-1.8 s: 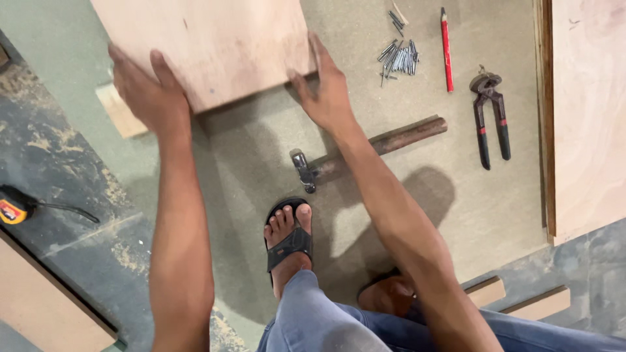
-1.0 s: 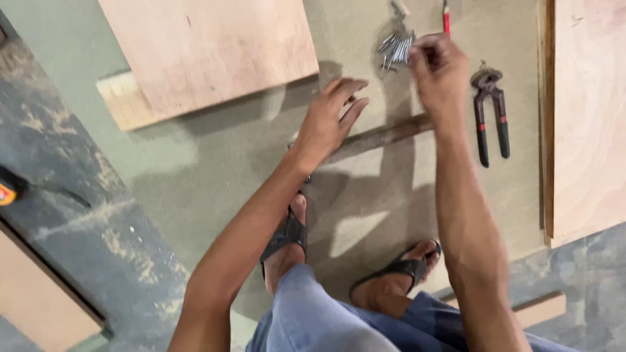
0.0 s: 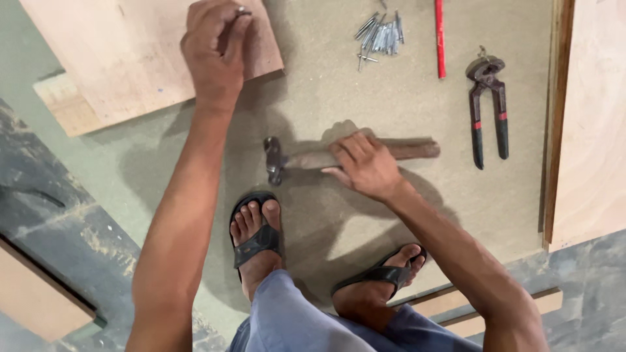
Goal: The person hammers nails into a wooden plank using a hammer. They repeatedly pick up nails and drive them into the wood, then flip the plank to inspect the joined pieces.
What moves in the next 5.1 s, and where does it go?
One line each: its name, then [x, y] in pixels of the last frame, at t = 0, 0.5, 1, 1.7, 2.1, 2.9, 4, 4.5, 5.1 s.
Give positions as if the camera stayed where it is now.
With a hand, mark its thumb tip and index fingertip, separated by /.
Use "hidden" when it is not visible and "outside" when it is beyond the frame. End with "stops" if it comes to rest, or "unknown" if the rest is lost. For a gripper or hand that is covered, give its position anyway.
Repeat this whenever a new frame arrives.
ball-peen hammer with wooden handle: [344, 156] [371, 70] [346, 44] [322, 60] [319, 66] [450, 51] [184, 52] [207, 63] [174, 80]
steel nail: [244, 12] [252, 6] [257, 7] [260, 17] [259, 11] [262, 19] stops
steel nail: hidden hidden hidden hidden hidden hidden [92, 228] outside [19, 99]
left hand: [245, 12]/[238, 6] [257, 10]/[252, 5] [265, 14]/[259, 9] [266, 18]/[260, 14] [263, 15]/[257, 12] [382, 10]/outside [194, 154]/[188, 150] [107, 71]/[100, 65] [119, 71]/[112, 65]
right hand: [327, 168]/[335, 144] [370, 117]/[375, 86] [357, 111]/[374, 84] [337, 106]/[355, 93] [339, 107]/[349, 95] [425, 77]/[430, 85] [225, 87]/[216, 50] [227, 101]/[243, 99] [205, 119]/[214, 100]

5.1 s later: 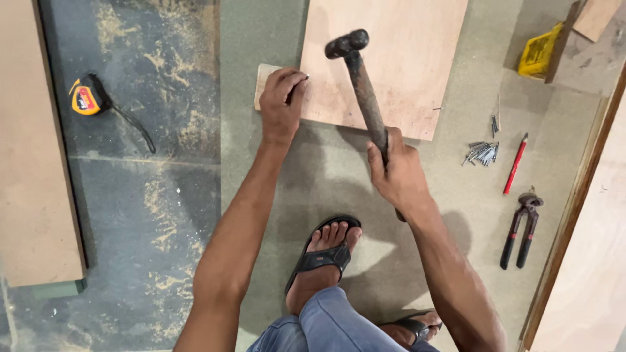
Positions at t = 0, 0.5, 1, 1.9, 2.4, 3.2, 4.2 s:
ball-peen hammer with wooden handle: [370, 110] [357, 94] [412, 113] [461, 147] [518, 179] [465, 156] [450, 144]
steel nail: [305, 78] [300, 78] [305, 77] [332, 76] stops
left hand: [303, 81]/[301, 75] [301, 81]/[299, 75] [302, 79]/[301, 73] [365, 131]/[373, 103] [453, 160]/[461, 156] [397, 100]/[397, 94] [393, 99]/[395, 95]
right hand: [370, 143]/[383, 133] [363, 144]/[376, 133] [370, 153]/[380, 141] [440, 169]/[442, 174] [494, 192]/[491, 195] [446, 177]/[446, 181] [439, 183]/[454, 175]

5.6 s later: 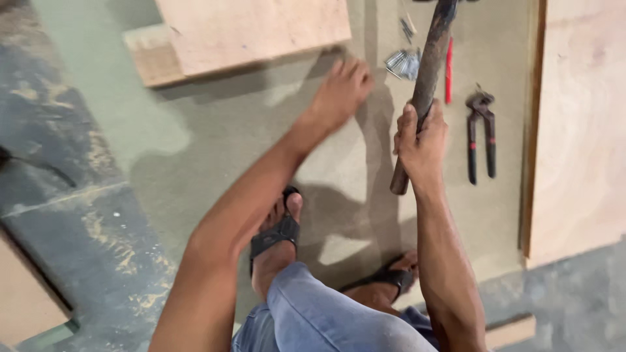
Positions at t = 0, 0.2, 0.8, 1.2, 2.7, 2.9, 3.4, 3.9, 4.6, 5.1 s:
ball-peen hammer with wooden handle: [425, 80] [391, 74] [347, 75] [312, 81] [292, 86] [324, 82] [440, 82] [398, 67] [359, 60] [350, 56]
steel nail: hidden [295, 80] [218, 39] [223, 50] hidden hidden [251, 57] stops
steel nail: hidden hidden hidden hidden hidden hidden hidden [318, 52] outside [283, 2]
left hand: [353, 90]/[364, 79] [304, 85]/[307, 75] [239, 45]/[237, 39] [243, 53]/[239, 45] [242, 109]/[241, 93] [249, 101]/[247, 83] [395, 85]/[400, 78] [311, 71]/[321, 52] [282, 3]/outside [285, 10]/outside
right hand: [405, 106]/[408, 112] [377, 105]/[380, 111] [337, 106]/[344, 108] [316, 115]/[326, 107] [305, 120]/[318, 108] [323, 116]/[334, 109] [414, 106]/[415, 112] [381, 97]/[383, 101] [346, 94]/[352, 96] [348, 90]/[358, 82]

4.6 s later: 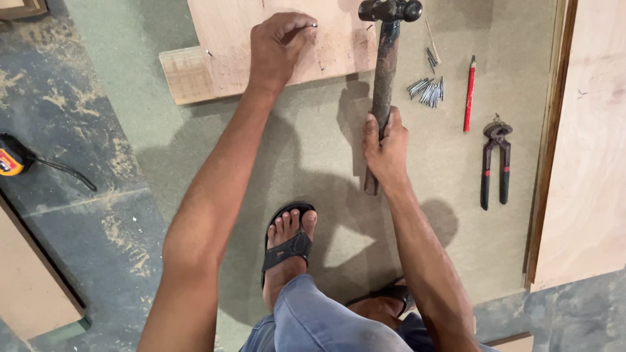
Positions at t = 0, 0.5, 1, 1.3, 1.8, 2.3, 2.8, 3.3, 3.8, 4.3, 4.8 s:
ball-peen hammer with wooden handle: [383, 86] [376, 83] [387, 70] [368, 74] [358, 78] [366, 80] [486, 116] [478, 105] [473, 98] [382, 97] [346, 96]
steel nail: [314, 25] [318, 33] [318, 31] [318, 29] [319, 36] [320, 43] stops
steel nail: hidden hidden hidden hidden hidden hidden hidden hidden hidden [285, 65] [273, 41]
left hand: [313, 30]/[311, 23] [316, 35]/[313, 25] [315, 36]/[314, 27] [313, 35]/[312, 25] [263, 111]/[272, 83] [260, 111]/[269, 79] [419, 76]/[434, 60] [430, 79]/[433, 69] [429, 82]/[439, 68] [291, 71]/[288, 63] [273, 47]/[268, 41]
right hand: [369, 117]/[374, 119] [372, 116]/[382, 108] [376, 113]/[393, 100] [368, 108]/[383, 99] [364, 113]/[381, 107] [365, 117]/[379, 107] [460, 133]/[458, 138] [453, 125]/[449, 129] [445, 123]/[442, 127] [369, 128]/[371, 132] [337, 128]/[342, 132]

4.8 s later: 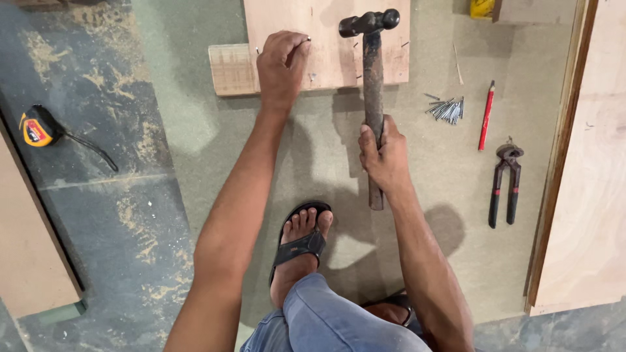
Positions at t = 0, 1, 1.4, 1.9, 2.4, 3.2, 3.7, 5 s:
ball-peen hammer with wooden handle: [374, 98] [386, 70] [376, 73] [372, 84] [385, 88] [437, 102] [334, 101] [344, 92]
left hand: [307, 45]/[303, 38] [305, 49]/[303, 43] [305, 49]/[302, 45] [302, 50]/[301, 43] [279, 124]/[279, 93] [276, 124]/[281, 93] [275, 127]/[281, 93] [274, 121]/[281, 88]
right hand: [362, 127]/[366, 131] [376, 113]/[391, 103] [370, 114]/[384, 106] [368, 119]/[382, 114] [366, 126]/[377, 117] [370, 129]/[376, 126] [343, 127]/[359, 114] [346, 124]/[361, 112]

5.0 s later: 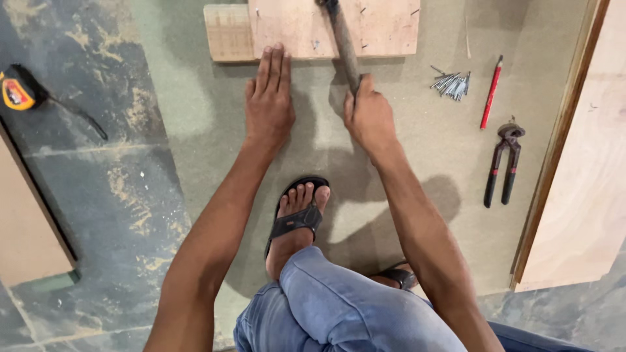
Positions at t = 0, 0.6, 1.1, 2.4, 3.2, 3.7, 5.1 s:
ball-peen hammer with wooden handle: [348, 61] [397, 45] [316, 53] [308, 58] [327, 43] [322, 52] [414, 66]
left hand: [275, 88]/[284, 53] [245, 95]/[243, 50] [243, 99]/[243, 51] [244, 102]/[245, 58] [242, 99]/[246, 51] [243, 96]/[246, 50] [246, 64]/[253, 17]
right hand: [349, 94]/[364, 83] [342, 93]/[352, 83] [321, 91]/[334, 82] [315, 108]/[328, 92] [326, 99]/[339, 90] [322, 97]/[337, 86] [399, 97]/[412, 90]

